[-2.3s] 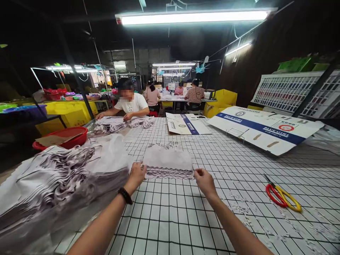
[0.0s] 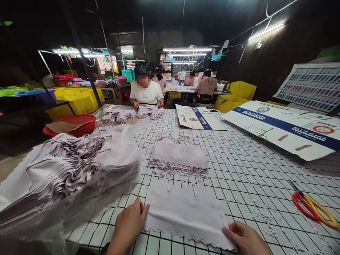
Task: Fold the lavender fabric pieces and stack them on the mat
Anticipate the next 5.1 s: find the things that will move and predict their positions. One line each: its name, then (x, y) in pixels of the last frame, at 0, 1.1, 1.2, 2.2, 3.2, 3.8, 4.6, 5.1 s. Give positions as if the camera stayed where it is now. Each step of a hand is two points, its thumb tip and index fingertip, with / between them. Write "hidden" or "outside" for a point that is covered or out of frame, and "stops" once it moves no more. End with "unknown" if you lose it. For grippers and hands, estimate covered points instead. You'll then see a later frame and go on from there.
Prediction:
lavender fabric piece: (180, 154) (179, 153) (179, 153) (180, 152) (185, 213) (184, 214) (184, 217) (183, 214)
left hand: (146, 206)/(142, 211) (158, 151)/(155, 152) (158, 151)/(155, 153) (160, 147)/(156, 152) (149, 202)/(143, 211) (148, 208)/(142, 215) stops
right hand: (222, 227)/(232, 238) (202, 160)/(205, 161) (201, 159)/(204, 162) (201, 158)/(205, 160) (224, 220)/(232, 234) (223, 227)/(233, 243) stops

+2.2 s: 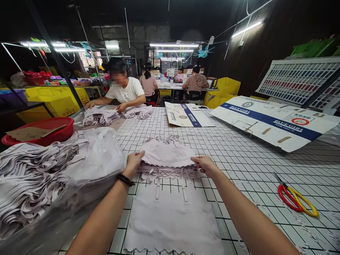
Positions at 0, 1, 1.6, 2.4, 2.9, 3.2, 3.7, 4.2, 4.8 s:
lavender fabric piece: (168, 154) (174, 222) (173, 223) (174, 226) (173, 222) (172, 226) stops
left hand: (146, 149)/(142, 155) (135, 215)/(128, 225) (133, 221)/(126, 230) (133, 221)/(126, 228) (134, 223)/(125, 231) (134, 219)/(125, 216) (144, 156)/(142, 155) (146, 155)/(144, 155) (143, 147)/(144, 151)
right hand: (190, 158)/(194, 159) (214, 224)/(223, 238) (214, 231)/(224, 248) (213, 232)/(224, 250) (215, 232)/(225, 250) (216, 226)/(227, 240) (192, 161)/(194, 161) (190, 163)/(195, 160) (198, 151)/(201, 153)

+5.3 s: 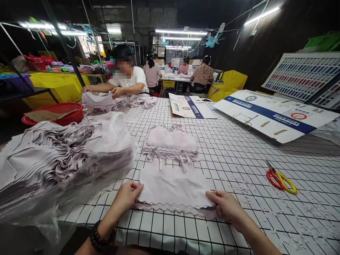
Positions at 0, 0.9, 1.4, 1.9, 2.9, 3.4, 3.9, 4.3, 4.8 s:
lavender fabric piece: (175, 188) (175, 193) (175, 195) (175, 195) (175, 195) (175, 195) (175, 195) hidden hidden
lavender fabric piece: (171, 140) (171, 140) (171, 140) (171, 140) (171, 136) (171, 137) (174, 173) (174, 191) (172, 194)
left hand: (144, 184)/(138, 191) (141, 191)/(135, 198) (147, 168)/(143, 168) (151, 138)/(149, 137) (148, 130)/(148, 135) (148, 131)/(148, 136) (143, 168)/(140, 175) (140, 186)/(134, 195) (139, 192)/(133, 200)
right hand: (206, 191)/(212, 199) (208, 200)/(215, 213) (206, 175)/(211, 180) (193, 145)/(195, 145) (192, 140)/(195, 142) (193, 141)/(196, 142) (205, 174)/(210, 177) (208, 194)/(214, 199) (207, 204)/(213, 208)

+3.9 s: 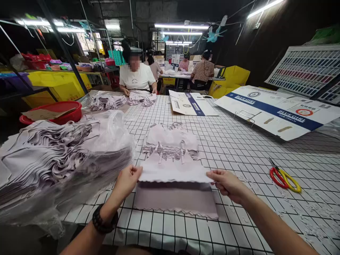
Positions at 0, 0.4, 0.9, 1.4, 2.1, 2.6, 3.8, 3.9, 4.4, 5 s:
lavender fabric piece: (174, 172) (174, 190) (173, 193) (174, 192) (174, 192) (174, 192) hidden hidden hidden hidden
lavender fabric piece: (172, 137) (172, 137) (172, 137) (172, 137) (173, 138) (174, 135) (175, 194) stops
left hand: (143, 167)/(139, 174) (140, 186)/(134, 195) (139, 191)/(133, 199) (150, 143)/(147, 141) (153, 136)/(151, 137) (151, 132)/(150, 136) (142, 173)/(137, 172) (146, 162)/(143, 161) (150, 135)/(148, 134) (151, 127)/(150, 130)
right hand: (206, 173)/(211, 176) (209, 194)/(216, 198) (208, 204)/(214, 208) (200, 146)/(201, 148) (194, 142)/(197, 142) (204, 139)/(207, 141) (211, 175)/(215, 180) (208, 163)/(210, 167) (191, 142)/(195, 141) (199, 133)/(200, 133)

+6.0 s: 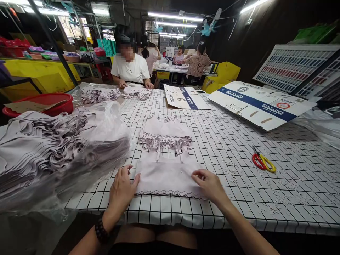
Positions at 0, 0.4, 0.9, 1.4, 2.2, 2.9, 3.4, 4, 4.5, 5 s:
lavender fabric piece: (166, 128) (166, 128) (166, 128) (166, 128) (168, 129) (167, 127) (167, 125) (173, 163) (176, 170) (173, 178)
left hand: (137, 173)/(132, 167) (145, 178)/(146, 169) (159, 180)/(158, 164) (155, 152)/(152, 145) (148, 128)/(148, 127) (148, 126)/(148, 128) (145, 123)/(147, 126) (144, 159)/(141, 166) (142, 165)/(137, 171) (138, 178)/(135, 185)
right hand: (193, 175)/(193, 177) (181, 172)/(182, 174) (187, 175)/(183, 166) (196, 149)/(194, 149) (185, 133)/(186, 131) (182, 129)/(183, 129) (187, 125)/(190, 127) unknown

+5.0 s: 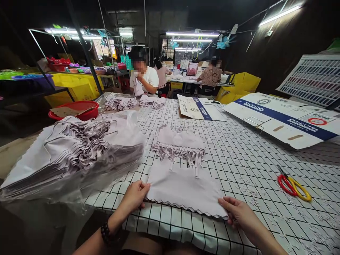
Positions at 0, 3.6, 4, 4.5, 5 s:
lavender fabric piece: (185, 190) (182, 182) stops
left hand: (150, 185)/(146, 191) (168, 147)/(170, 141) (160, 136)/(159, 137) (162, 137)/(159, 134) (162, 135)/(162, 138)
right hand: (217, 199)/(219, 203) (213, 147)/(209, 144) (204, 142)/(205, 145) (203, 143)/(203, 143) (202, 142)/(203, 143)

